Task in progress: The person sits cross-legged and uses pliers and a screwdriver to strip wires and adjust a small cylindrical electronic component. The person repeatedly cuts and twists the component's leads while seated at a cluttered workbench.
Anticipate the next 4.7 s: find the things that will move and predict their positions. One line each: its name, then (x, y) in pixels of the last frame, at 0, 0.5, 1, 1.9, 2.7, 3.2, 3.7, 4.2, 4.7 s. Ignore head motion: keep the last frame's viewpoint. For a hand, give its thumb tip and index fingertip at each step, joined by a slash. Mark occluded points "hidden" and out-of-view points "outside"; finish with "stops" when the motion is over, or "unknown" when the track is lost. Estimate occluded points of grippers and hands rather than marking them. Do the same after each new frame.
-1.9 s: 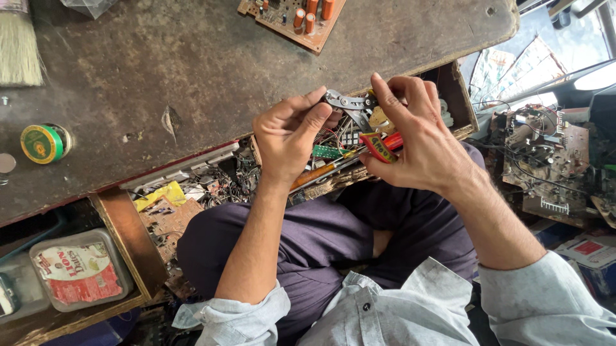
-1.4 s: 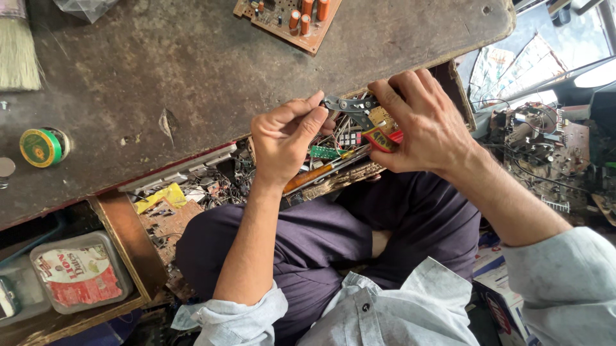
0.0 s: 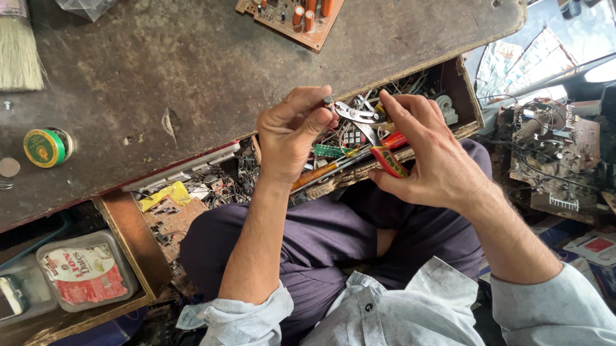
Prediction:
left hand: (329, 115)/(327, 93) (335, 114)/(333, 96) (333, 113)/(331, 96) (316, 108)/(319, 90) (337, 115)/(335, 96) (333, 115)/(331, 97) (332, 113)/(333, 98) (328, 110)/(329, 94) (315, 104)/(320, 86)
right hand: (375, 175)/(385, 90) (380, 169)/(373, 97) (381, 161)/(373, 103) (388, 174)/(386, 103) (388, 170)/(374, 93) (386, 167)/(374, 101) (387, 161)/(375, 104) (389, 155)/(376, 106) (397, 158)/(360, 128)

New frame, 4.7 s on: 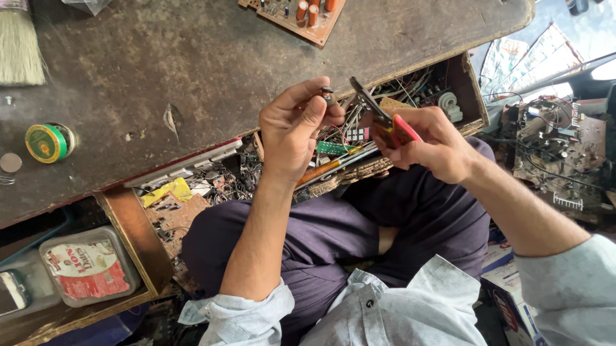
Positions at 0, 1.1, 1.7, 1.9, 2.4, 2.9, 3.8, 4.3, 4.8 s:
red and yellow handled cutting pliers: (385, 119) hidden hidden hidden hidden hidden (407, 111) stops
small black cylindrical electronic component: (327, 96) (341, 100) (347, 102) (347, 103) (342, 106) (344, 108) (329, 89) (322, 91) (319, 90)
small thin screwdriver: hidden hidden hidden hidden hidden hidden (397, 144) (382, 130) (364, 114)
left hand: (321, 101)/(325, 83) (340, 109)/(337, 88) (341, 110)/(341, 93) (349, 116)/(344, 94) (347, 115)/(338, 96) (348, 116)/(339, 99) (328, 95)/(328, 92) (317, 95)/(321, 83) (316, 95)/(318, 81)
right hand: (402, 156)/(366, 125) (365, 122)/(361, 114) (354, 109)/(351, 96) (355, 106)/(353, 96) (362, 108)/(353, 105) (350, 125)/(353, 107) (387, 147)/(386, 130) (369, 155)/(358, 153) (364, 130)/(358, 109)

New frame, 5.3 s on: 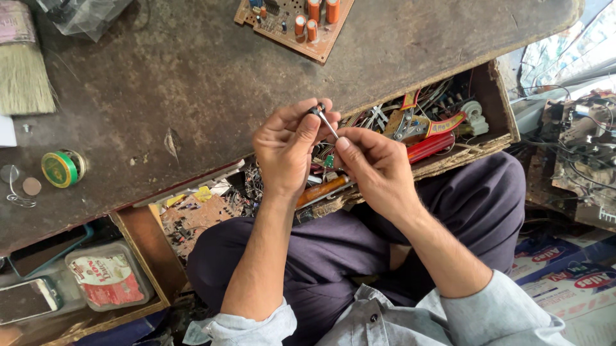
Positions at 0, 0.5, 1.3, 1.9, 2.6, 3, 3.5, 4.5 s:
small black cylindrical electronic component: (317, 111) (322, 113) (324, 112) (340, 123) (339, 131) (339, 134) (343, 130) (330, 125)
left hand: (313, 118)/(314, 104) (320, 120)/(320, 107) (322, 119)/(326, 101) (337, 128)/(336, 114) (335, 132)/(335, 123) (333, 132)/(339, 125) (334, 136)/(336, 125) (318, 127)/(321, 109)
right hand: (341, 143)/(330, 137) (340, 138)/(331, 133) (359, 149)/(367, 132) (348, 134)/(348, 119) (344, 143)/(341, 129) (342, 146)/(341, 133) (352, 124)/(355, 120) (347, 127)/(341, 131)

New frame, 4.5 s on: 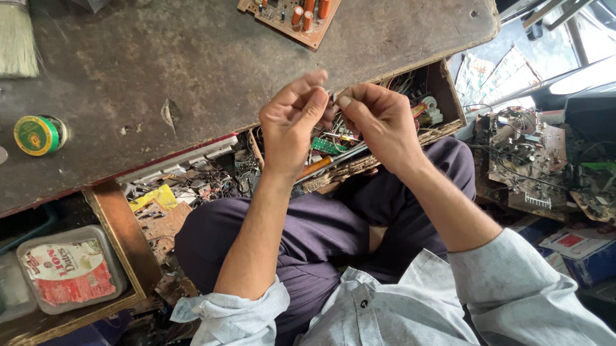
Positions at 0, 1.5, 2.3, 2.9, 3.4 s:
small black cylindrical electronic component: (330, 97) (245, 50) (213, 46) (240, 51) (238, 51)
left hand: (322, 96)/(323, 81) (235, 44)/(241, 48) (201, 39)/(207, 45) (227, 46)/(233, 50) (224, 45)/(234, 54)
right hand: (344, 99)/(337, 105) (257, 55)/(254, 24) (250, 47)/(253, 23) (247, 59)/(243, 59) (259, 54)/(256, 62)

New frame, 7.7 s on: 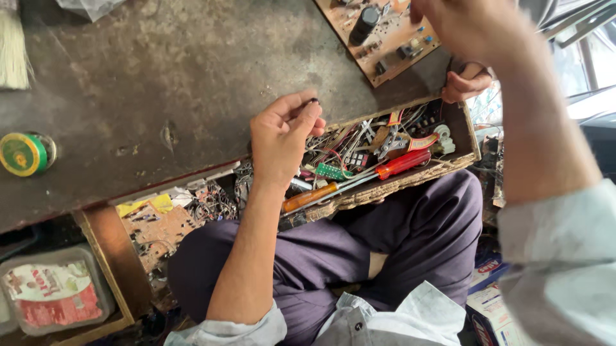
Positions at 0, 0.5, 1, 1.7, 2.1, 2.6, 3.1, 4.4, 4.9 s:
small black cylindrical electronic component: (314, 101) (322, 108) (326, 109) (329, 110) (327, 109) (328, 110) (325, 103) (331, 112) (344, 116)
small thin screwdriver: hidden (345, 125) (363, 123) (359, 108) (345, 129) (344, 128) (342, 119) hidden hidden
left hand: (315, 106)/(315, 93) (315, 111)/(322, 98) (319, 109)/(325, 94) (332, 116)/(332, 100) (330, 115)/(329, 98) (331, 117)/(331, 100) (329, 109)/(325, 93) (328, 120)/(330, 100) (342, 127)/(340, 106)
right hand: (408, 17)/(407, 29) (350, 133)/(345, 123) (345, 126)/(346, 115) (353, 118)/(349, 107) (348, 137)/(345, 130) (347, 134)/(344, 130) (343, 123)/(339, 119) (356, 137)/(355, 129) (350, 121)/(350, 113)

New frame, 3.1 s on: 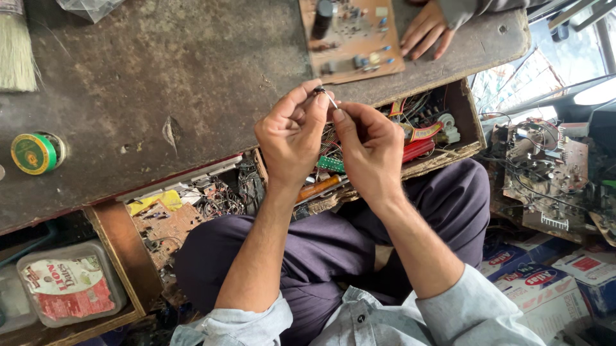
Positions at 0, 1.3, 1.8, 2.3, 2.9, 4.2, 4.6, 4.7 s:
small black cylindrical electronic component: (319, 91) (324, 101) (337, 104) (325, 104) (311, 104) (327, 106) (344, 121) (343, 120)
left hand: (322, 97)/(318, 81) (321, 109)/(323, 88) (335, 116)/(333, 94) (324, 116)/(333, 103) (301, 100)/(312, 99) (315, 106)/(319, 102) (331, 126)/(335, 119) (330, 120)/(332, 115)
right hand: (338, 112)/(333, 107) (352, 126)/(350, 117) (344, 109)/(344, 101) (370, 88)/(372, 82) (365, 130)/(360, 130) (339, 107)/(337, 101) (352, 114)/(357, 111) (353, 121)/(358, 120)

